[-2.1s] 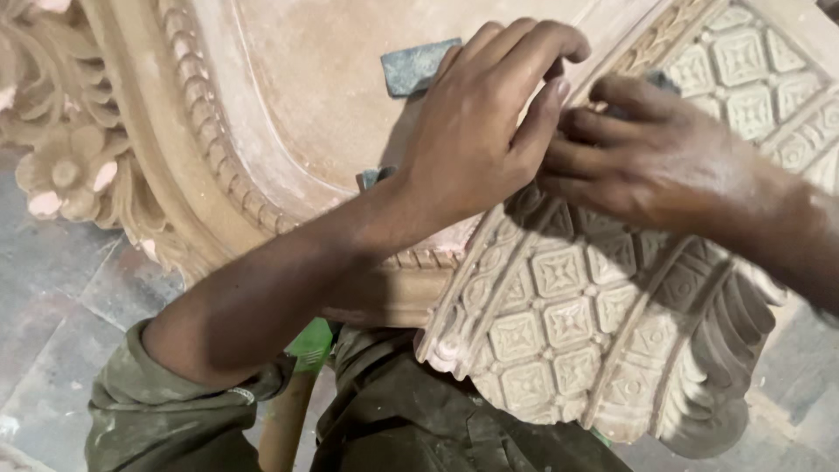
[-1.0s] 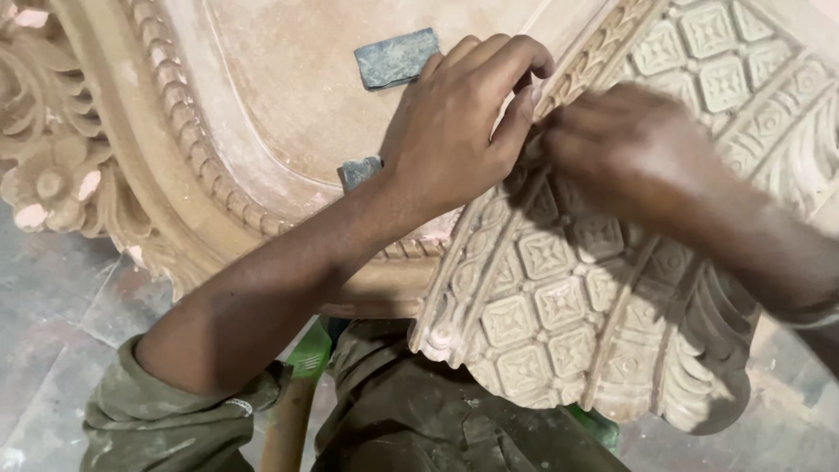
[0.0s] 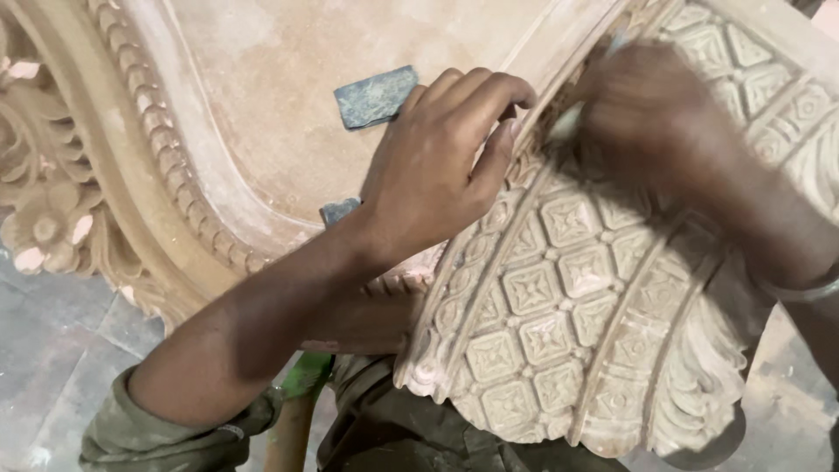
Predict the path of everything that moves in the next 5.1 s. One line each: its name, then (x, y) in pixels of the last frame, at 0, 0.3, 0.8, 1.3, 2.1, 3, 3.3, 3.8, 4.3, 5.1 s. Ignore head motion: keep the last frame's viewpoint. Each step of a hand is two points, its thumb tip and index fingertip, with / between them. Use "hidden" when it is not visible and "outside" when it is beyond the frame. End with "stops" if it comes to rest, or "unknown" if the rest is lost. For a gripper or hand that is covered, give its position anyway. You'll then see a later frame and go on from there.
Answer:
folded grey sandpaper piece: (606, 59) (595, 82) (648, 31) (608, 69) hidden (614, 40) (599, 69) (563, 138) (483, 186) (470, 173)
left hand: (503, 133)/(523, 106) (503, 136)/(522, 105) (505, 141)/(517, 114) (508, 140)/(515, 114) (507, 133)/(515, 117) (478, 111)/(494, 79) (498, 93)/(511, 62) (607, 135)/(618, 58) (483, 222)/(498, 191) (476, 187)/(487, 182)
right hand: (529, 160)/(547, 151) (522, 148)/(549, 153) (675, 63)/(682, 44) (632, 34)/(627, 63) (529, 159)/(537, 160) (599, 79)/(592, 67) (492, 175)/(481, 174) (599, 131)/(572, 129) (563, 96)/(573, 90) (539, 128)/(553, 106)

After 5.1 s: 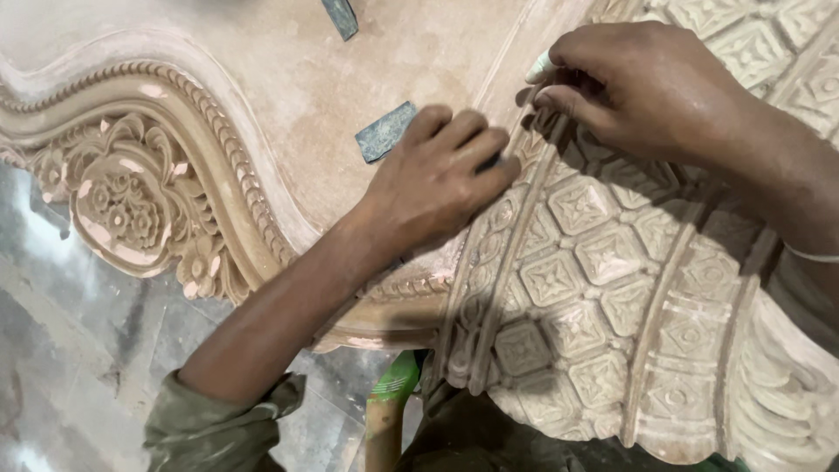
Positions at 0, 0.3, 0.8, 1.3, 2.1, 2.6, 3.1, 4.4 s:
folded grey sandpaper piece: (488, 163) (487, 164) (500, 173) (442, 122) (423, 100) (434, 90) (453, 82) (564, 114)
left hand: (497, 173)/(507, 167) (496, 175)/(508, 162) (501, 192)/(513, 177) (513, 179)/(512, 171) (519, 162)/(522, 143) (523, 159)/(528, 143) (518, 156)/(525, 142) (532, 154)/(531, 137)
right hand: (547, 101)/(562, 76) (552, 97)/(568, 74) (566, 89)/(581, 70) (561, 99)/(571, 68) (566, 102)/(580, 73) (570, 100)/(582, 73) (577, 99)/(589, 69) (611, 143)/(629, 114)

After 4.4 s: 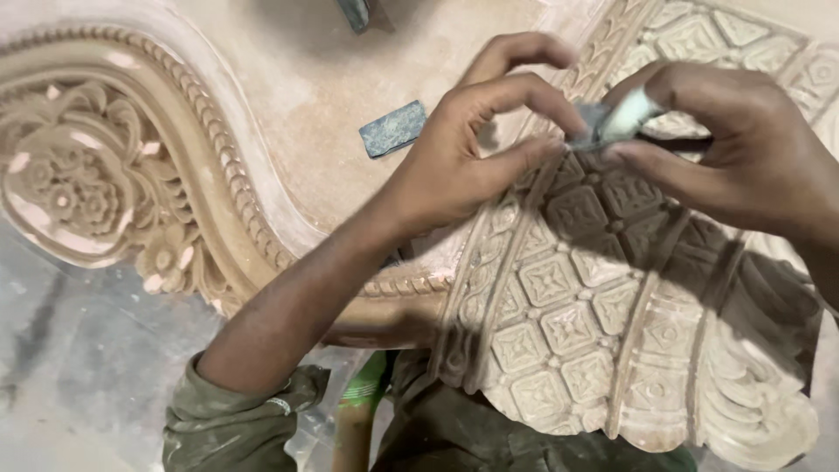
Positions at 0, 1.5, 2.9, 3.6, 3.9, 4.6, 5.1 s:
left hand: (561, 155)/(564, 139) (517, 130)/(529, 103) (533, 142)/(537, 118) (538, 151)/(539, 120) (541, 151)/(545, 120) (546, 152)/(548, 109) (547, 165)/(556, 118)
right hand: (622, 160)/(640, 137) (598, 122)/(584, 113) (626, 55)/(628, 62) (617, 90)/(599, 89) (629, 64)/(621, 78) (628, 54)/(615, 49) (644, 32)/(657, 33)

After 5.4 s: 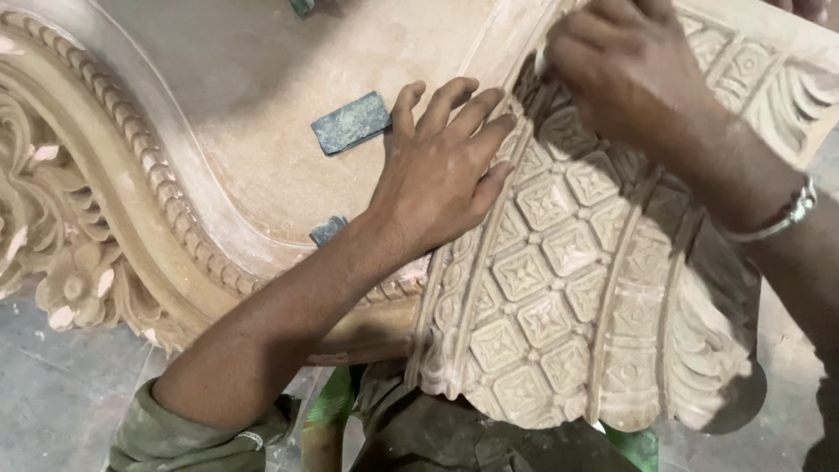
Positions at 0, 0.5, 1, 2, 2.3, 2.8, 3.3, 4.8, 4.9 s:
left hand: (501, 167)/(502, 123) (495, 164)/(502, 119) (491, 171)/(494, 122) (496, 172)/(497, 118) (496, 176)/(498, 117) (497, 176)/(496, 121) (552, 211)/(517, 105) (569, 178)/(522, 73) (552, 210)/(509, 97)
right hand: (575, 67)/(574, 72) (587, 31)/(581, 39) (560, 36)/(552, 46) outside/(577, 12) outside (598, 3)/(600, 16) outside (566, 40)/(574, 26) (578, 41)/(584, 23)

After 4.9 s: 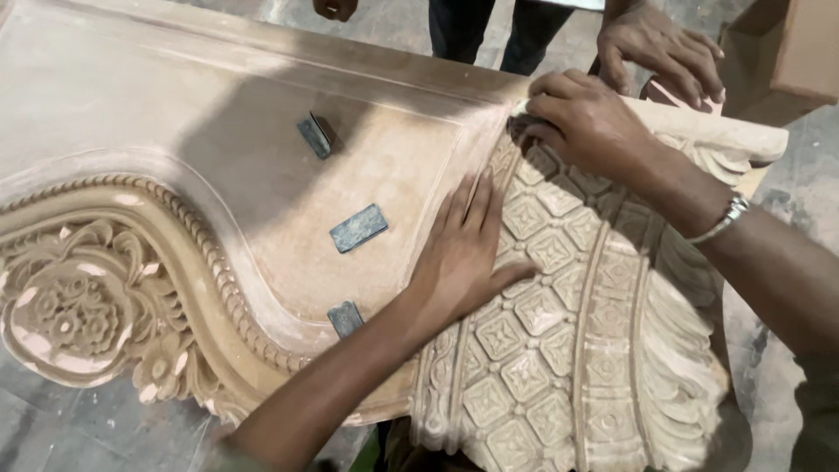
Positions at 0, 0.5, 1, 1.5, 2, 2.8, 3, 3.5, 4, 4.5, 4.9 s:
folded grey sandpaper piece: hidden (514, 104) (486, 214) (460, 373) (502, 260) (465, 313) (481, 423) (483, 338) (504, 357) (530, 381) (577, 149)
folded grey sandpaper piece: (345, 320) (345, 320) (350, 295) (355, 274) (401, 261) (396, 262) (397, 275) (412, 276) stops
left hand: (541, 266)/(493, 183) (422, 307)/(425, 283) (386, 286)/(394, 266) (374, 302)/(373, 268) (407, 268)/(414, 227) (411, 259)/(412, 230) (422, 268)/(423, 236) (419, 273)/(420, 241) (491, 431)/(486, 340) (527, 455)/(542, 393) (633, 256)/(584, 155)
right hand: (545, 136)/(546, 123) (499, 159)/(492, 155) (487, 286)/(483, 286) (456, 403)/(423, 380) (520, 355)/(486, 345) (498, 386)/(454, 379) outside (489, 390)/(460, 390) (582, 469)/(564, 458) (644, 374)/(654, 339) (653, 351)/(671, 336)

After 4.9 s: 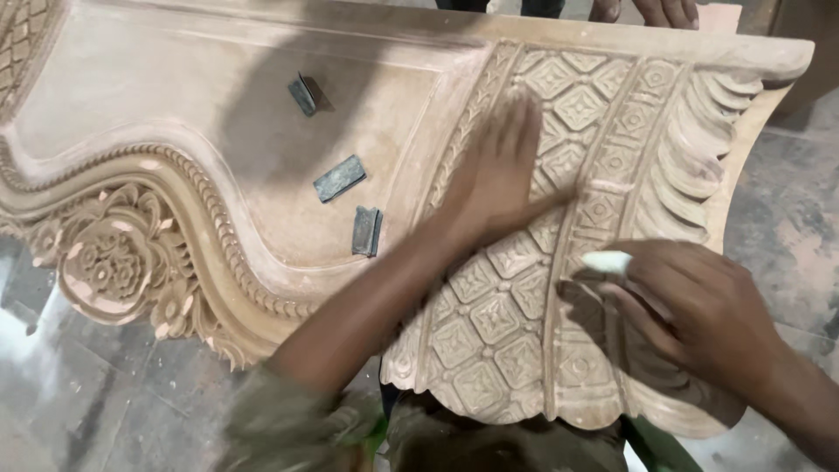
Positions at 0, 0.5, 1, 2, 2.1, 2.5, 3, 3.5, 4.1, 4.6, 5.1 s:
folded grey sandpaper piece: (519, 94) hidden hidden hidden hidden hidden (527, 129) (482, 184) (432, 245) (452, 244) (383, 317)
green plastic chair: (350, 409) (350, 409) (350, 409) (350, 409) (350, 409) (350, 409) (350, 409) (350, 409) (374, 401) (286, 376) (202, 333)
left hand: (590, 199)/(534, 99) (648, 188)/(591, 89) (680, 159)/(640, 69) (611, 107)/(550, 37) (652, 138)/(610, 48) (622, 138)/(564, 64) (568, 215)/(521, 127) (436, 416)/(434, 391) (395, 424)/(386, 404) (302, 340)/(301, 318) (204, 431)/(235, 406)
right hand: (613, 295)/(633, 279) (667, 305)/(663, 278) (699, 266)/(695, 242) (623, 333)/(629, 309) (619, 322)/(628, 297) (634, 314)/(654, 291) (634, 300)/(647, 287) (498, 394)/(451, 328) (418, 278)/(392, 253) (438, 280)/(420, 259) (403, 356)/(396, 348)

